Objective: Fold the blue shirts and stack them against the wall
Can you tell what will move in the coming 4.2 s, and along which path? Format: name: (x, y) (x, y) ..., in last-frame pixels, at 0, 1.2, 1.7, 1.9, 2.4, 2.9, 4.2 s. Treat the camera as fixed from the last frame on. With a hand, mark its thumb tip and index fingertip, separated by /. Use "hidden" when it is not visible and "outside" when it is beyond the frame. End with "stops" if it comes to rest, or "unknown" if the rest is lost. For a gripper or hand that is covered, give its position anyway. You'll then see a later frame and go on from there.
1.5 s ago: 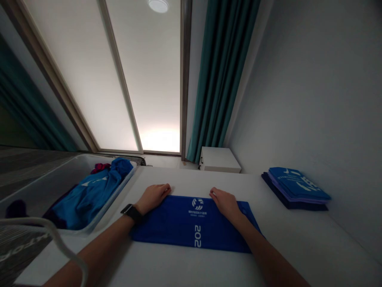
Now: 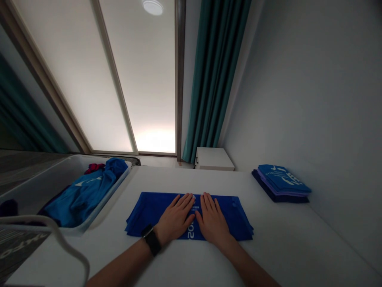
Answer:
royal blue printed shirt: (191, 215) (190, 211) (192, 210) (191, 210) (186, 211) (183, 213) (190, 210)
left hand: (195, 216)/(197, 200) (157, 212)/(158, 196) (177, 227)/(192, 211) (177, 229)/(192, 212) (188, 238)/(194, 214) (183, 249)/(202, 230) (196, 244)/(202, 219)
right hand: (197, 211)/(201, 196) (214, 201)/(219, 188) (209, 202)/(217, 190) (205, 202)/(213, 191) (200, 194)/(199, 180) (194, 191)/(201, 182) (184, 188)/(189, 178)

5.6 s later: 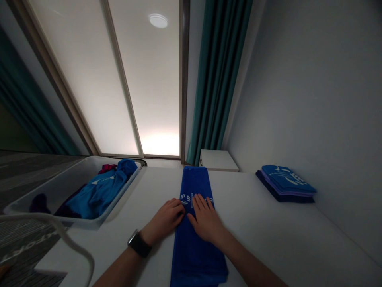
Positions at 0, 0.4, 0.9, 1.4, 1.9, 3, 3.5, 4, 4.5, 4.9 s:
left hand: (182, 214)/(184, 216) (184, 216)/(186, 219) (180, 249)/(182, 250) (178, 272)/(184, 264) (174, 267)/(178, 272) outside/(186, 281) outside/(191, 269) (183, 264)/(187, 265) (184, 257)/(186, 256) (184, 253)/(185, 253)
right hand: (188, 213)/(192, 197) (190, 215)/(193, 200) (198, 226)/(191, 215) (200, 260)/(193, 243) (203, 261)/(197, 255) unknown

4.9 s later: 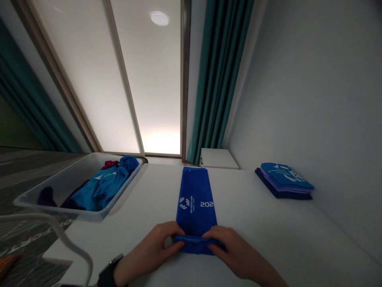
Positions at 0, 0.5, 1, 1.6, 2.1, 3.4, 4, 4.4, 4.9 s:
royal blue printed shirt: (196, 210) (195, 199) (196, 209) (196, 220) (197, 215) stops
left hand: (183, 243)/(185, 243) (184, 196)/(185, 196) (183, 208)/(184, 208) (183, 217)/(184, 220) (182, 207)/(183, 210) (182, 204)/(183, 207) (180, 200)/(180, 205) (182, 204)/(183, 207) (180, 205)/(182, 205)
right hand: (210, 247)/(201, 244) (201, 197)/(197, 195) (203, 206)/(199, 207) (198, 218)/(198, 218) (200, 206)/(198, 207) (204, 202)/(199, 203) (204, 203)/(199, 203) (204, 200)/(199, 202) (205, 201)/(202, 201)

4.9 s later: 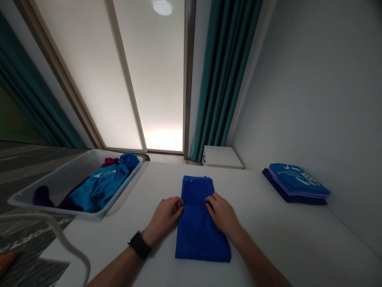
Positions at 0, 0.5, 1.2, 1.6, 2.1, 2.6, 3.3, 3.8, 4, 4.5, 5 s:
royal blue printed shirt: (200, 218) (200, 216) (199, 199) stops
left hand: (182, 208)/(184, 207) (183, 206)/(185, 206) (177, 201)/(180, 202) (181, 212)/(185, 204) (179, 221)/(189, 222) (183, 237)/(194, 227) (173, 246)/(189, 227) (172, 245)/(188, 227) (171, 245)/(188, 228) (186, 204)/(191, 190) (198, 216)/(196, 197)
right hand: (209, 204)/(206, 203) (197, 217)/(193, 204) (188, 208)/(187, 193) (188, 208)/(187, 193) unknown

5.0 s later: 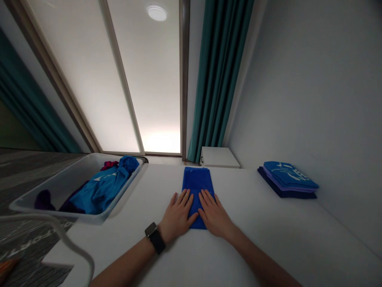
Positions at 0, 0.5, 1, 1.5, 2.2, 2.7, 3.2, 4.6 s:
royal blue printed shirt: (198, 198) (198, 198) (198, 198) (198, 197) (199, 198) (198, 198) (198, 198) (199, 209)
left hand: (197, 214)/(194, 196) (194, 212)/(193, 194) (181, 194)/(185, 187) (184, 196)/(187, 188) (189, 201)/(192, 191) (196, 214)/(198, 198) (195, 216)/(197, 197) (193, 250)/(195, 246)
right hand: (198, 210)/(198, 195) (202, 208)/(203, 194) (219, 191)/(215, 193) (213, 193)/(213, 197) (210, 196)/(205, 191) (199, 208)/(199, 194) (199, 208)/(199, 194) (217, 247)/(211, 246)

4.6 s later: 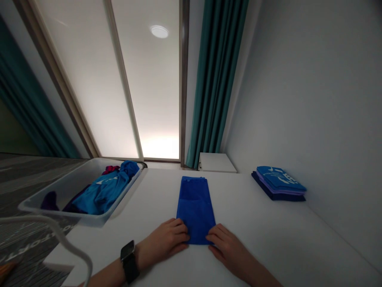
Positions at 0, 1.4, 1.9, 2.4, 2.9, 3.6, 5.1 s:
royal blue printed shirt: (195, 210) (196, 213) (196, 207) (196, 212) (196, 222) stops
left hand: (189, 247)/(190, 243) (168, 223)/(185, 211) (180, 220)/(179, 222) (179, 219)/(179, 209) (179, 199)/(181, 198) (185, 200)/(184, 204) (186, 196)/(185, 203)
right hand: (212, 245)/(205, 243) (202, 243)/(194, 242) (195, 197)/(195, 199) (193, 199)/(193, 197) (193, 205)/(193, 202) (202, 198)/(200, 203) (203, 193)/(201, 196)

